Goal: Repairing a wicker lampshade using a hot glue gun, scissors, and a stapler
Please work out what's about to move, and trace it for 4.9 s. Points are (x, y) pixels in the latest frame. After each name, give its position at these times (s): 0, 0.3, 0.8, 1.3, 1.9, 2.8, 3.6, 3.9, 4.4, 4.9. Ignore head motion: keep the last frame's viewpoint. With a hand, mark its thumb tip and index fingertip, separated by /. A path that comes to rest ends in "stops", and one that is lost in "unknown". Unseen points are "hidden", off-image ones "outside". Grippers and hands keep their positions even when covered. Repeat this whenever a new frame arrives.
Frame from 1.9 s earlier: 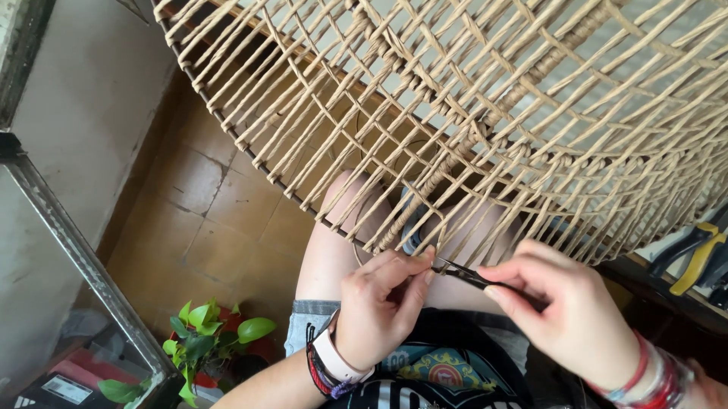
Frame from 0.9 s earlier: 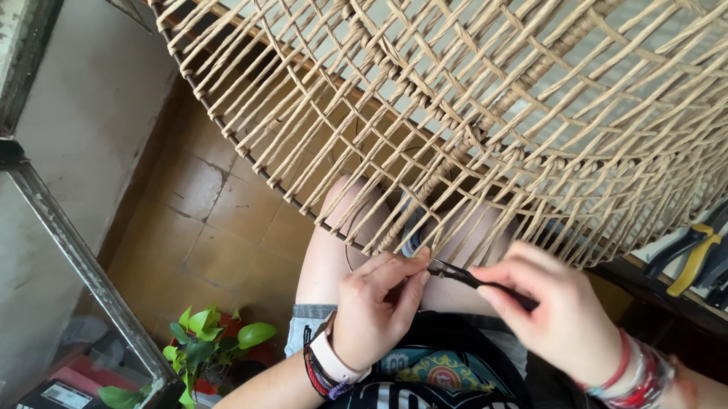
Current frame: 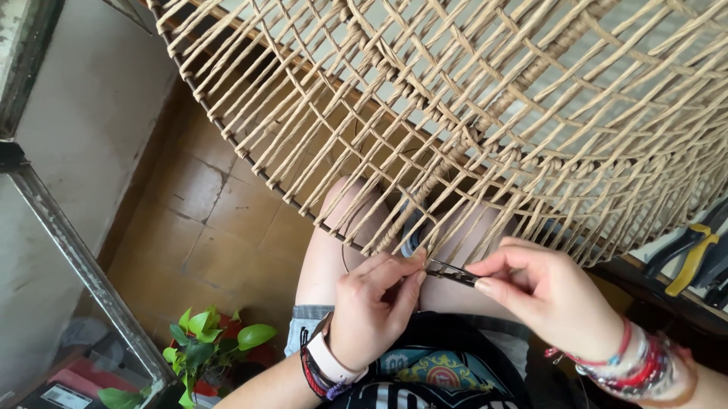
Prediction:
black tweezers: (469, 276) (462, 271) (461, 270) (459, 271) (491, 287) outside outside stops
gray plier stapler: (714, 267) (714, 267) (714, 267) (714, 267) (714, 267) outside outside (599, 303) (497, 292) (475, 299)
left hand: (420, 273)/(425, 259) (421, 272)/(425, 259) (422, 272)/(427, 258) (421, 271)/(425, 258) (425, 267)/(427, 263) outside outside (651, 378)/(646, 310) (414, 270)/(407, 271) (414, 260)/(411, 261)
right hand: (480, 289)/(469, 281) (484, 295)/(470, 277) (486, 287)/(472, 275) (482, 287)/(471, 272) (509, 305)/(506, 296) outside outside (583, 330)/(574, 310) (494, 319)/(489, 300) (468, 317)/(467, 298)

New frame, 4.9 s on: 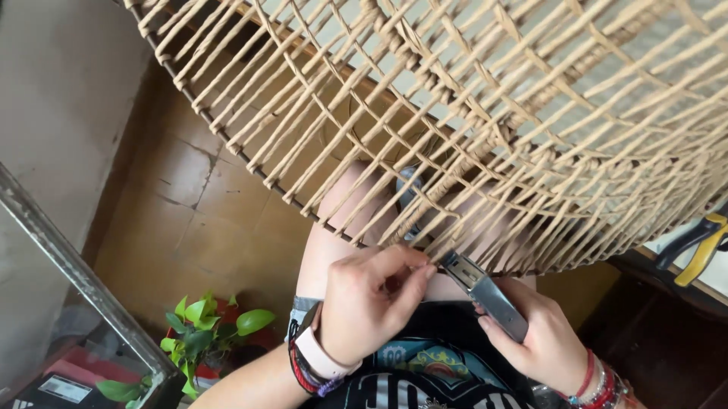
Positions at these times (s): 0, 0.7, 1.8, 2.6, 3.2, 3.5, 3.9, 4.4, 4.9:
gray plier stapler: (487, 295) (486, 290) (488, 296) (486, 293) (500, 294) (531, 294) (662, 288) (726, 264) outside
yellow and black needle-nose pliers: (710, 229) (710, 229) (710, 229) (710, 229) (710, 229) (710, 229) (710, 229) (710, 229) outside
loose tan wicker strand: (438, 248) (430, 232) (430, 232) (434, 236) (449, 242) (452, 246) hidden hidden hidden
left hand: (432, 269)/(428, 268) (424, 254)/(427, 250) (425, 250)/(429, 252) (432, 255)/(434, 258) (434, 262)/(448, 242) (447, 270)/(450, 251) (662, 334)/(684, 314) (718, 285)/outside outside
right hand: (481, 316)/(479, 295) (476, 307)/(476, 295) (470, 321)/(484, 286) (475, 314)/(484, 294) (500, 317)/(495, 303) (528, 326)/(522, 310) (679, 348)/(683, 301) (720, 293)/outside (727, 274)/outside

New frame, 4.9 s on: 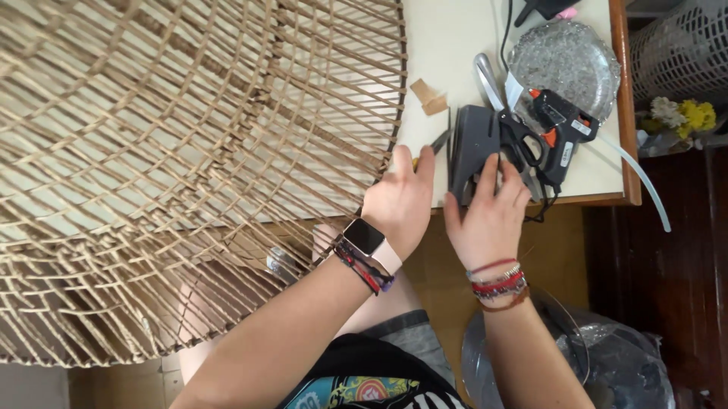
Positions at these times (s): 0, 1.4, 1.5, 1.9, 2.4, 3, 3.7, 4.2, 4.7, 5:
yellow and black needle-nose pliers: (421, 161) (247, 316) (248, 313) (251, 319) (247, 323) (413, 193) (414, 163) stops
black and orange hot glue gun: (565, 123) (565, 123) (565, 123) (565, 123) (565, 123) (565, 123) (565, 123) (557, 126) (589, 132) (631, 241)
small brown paper strip: (422, 91) (422, 91) (422, 91) (422, 91) (422, 91) (422, 91) (437, 92) (449, 92) (512, 152) (498, 251)
left hand: (412, 170)/(426, 148) (144, 356)/(149, 333) (144, 357)/(151, 335) (153, 355)/(156, 341) (156, 350)/(154, 342) (267, 269)/(253, 286) (432, 89)/(429, 79) (444, 98)/(444, 93) (501, 152)/(504, 149) (486, 242)/(488, 240)
right hand: (449, 200)/(489, 158) (262, 341)/(244, 343) (265, 336)/(249, 337) (267, 342)/(247, 332) (264, 342)/(253, 344) (394, 231)/(399, 196) (400, 192)/(431, 156) (541, 157)/(563, 156) (572, 171)/(590, 159) (600, 256)/(575, 262)

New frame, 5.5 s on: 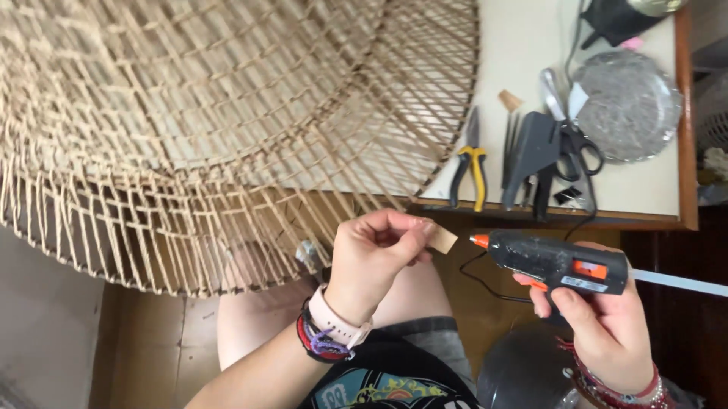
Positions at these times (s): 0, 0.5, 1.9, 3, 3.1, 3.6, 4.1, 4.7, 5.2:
black and orange hot glue gun: (555, 266) (527, 263) (528, 258) (632, 179) (629, 164) (613, 141) stops
small brown paper strip: (440, 239) (424, 232) (427, 227) (512, 183) (517, 180) (505, 181) (283, 277) (213, 278) (231, 261)
left hand: (429, 229)/(427, 228) (416, 225)/(413, 229) (420, 221)/(418, 225) (500, 173)/(499, 172) (504, 170)/(506, 170) (501, 184)/(499, 172) (273, 282)/(281, 272) (204, 282)/(219, 269) (225, 255)/(237, 261)
right hand: (558, 288)/(543, 270) (528, 277)/(543, 262) (525, 268)/(541, 254) (646, 187)/(617, 183) (643, 176)/(622, 170) (599, 195)/(626, 175) (322, 287)/(317, 275) (240, 281)/(255, 288) (239, 278)/(251, 281)

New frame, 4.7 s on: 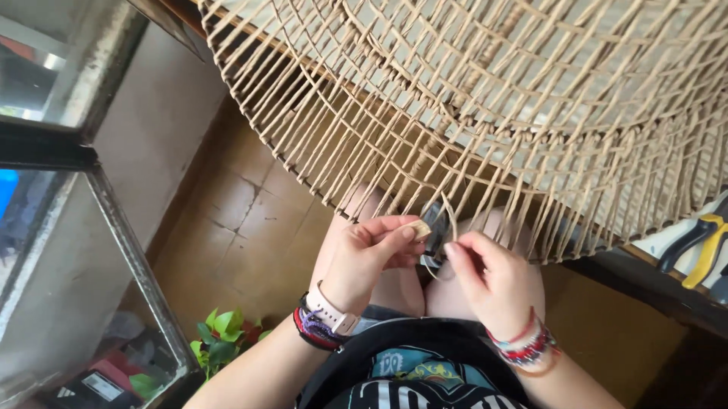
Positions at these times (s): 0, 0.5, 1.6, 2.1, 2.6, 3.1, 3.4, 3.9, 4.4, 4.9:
small brown paper strip: (417, 229) (437, 219) (444, 218) (429, 223) (431, 225) (435, 220) stops
left hand: (411, 231)/(420, 221) (435, 211)/(441, 221) (443, 215)/(454, 217) (449, 225)/(451, 216) (426, 206)/(457, 218) (410, 230)/(423, 235) (496, 274)/(484, 284) outside outside (722, 260)/(674, 267)
right hand: (449, 248)/(451, 258) (458, 247)/(461, 252) (456, 252)/(460, 250) (454, 253)/(459, 249) (454, 252)/(455, 247) (457, 256)/(462, 257) (517, 268)/(512, 266) outside outside (705, 292)/outside

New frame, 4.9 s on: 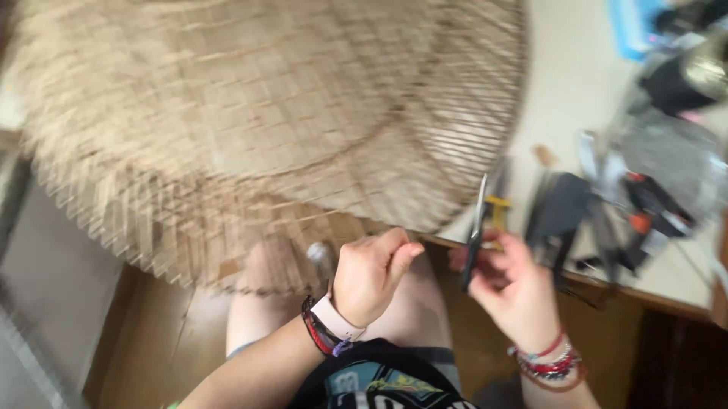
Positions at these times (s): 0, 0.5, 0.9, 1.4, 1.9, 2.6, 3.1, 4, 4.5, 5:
black-handled scissors: (475, 233) (244, 288) (254, 266) (219, 211) (196, 199) (271, 228) (262, 239) (255, 238) (269, 239) (376, 247)
small brown paper strip: (221, 272) (221, 272) (224, 264) (217, 235) (209, 231) (199, 234) (199, 235) (207, 231) hidden hidden
loose tan wicker strand: hidden (213, 289) (208, 313) (186, 278) (171, 272) (155, 281) (157, 279) (167, 275) (168, 298) hidden
left hand: (416, 246)/(402, 260) (206, 284)/(198, 287) (212, 270)/(216, 266) (213, 240)/(210, 238) (195, 229)/(205, 227) (182, 239)/(177, 246) (180, 237)/(176, 237) (186, 232)/(198, 235) (193, 247)/(199, 241) (299, 278)/(309, 254)
right hand: (473, 271)/(482, 236) (266, 312)/(276, 282) (254, 289)/(275, 259) (234, 244)/(245, 205) (241, 230)/(220, 195) (315, 262)/(305, 230) (307, 274)/(308, 245) (301, 269)/(301, 241) (309, 271)/(311, 244) (400, 291)/(406, 263)

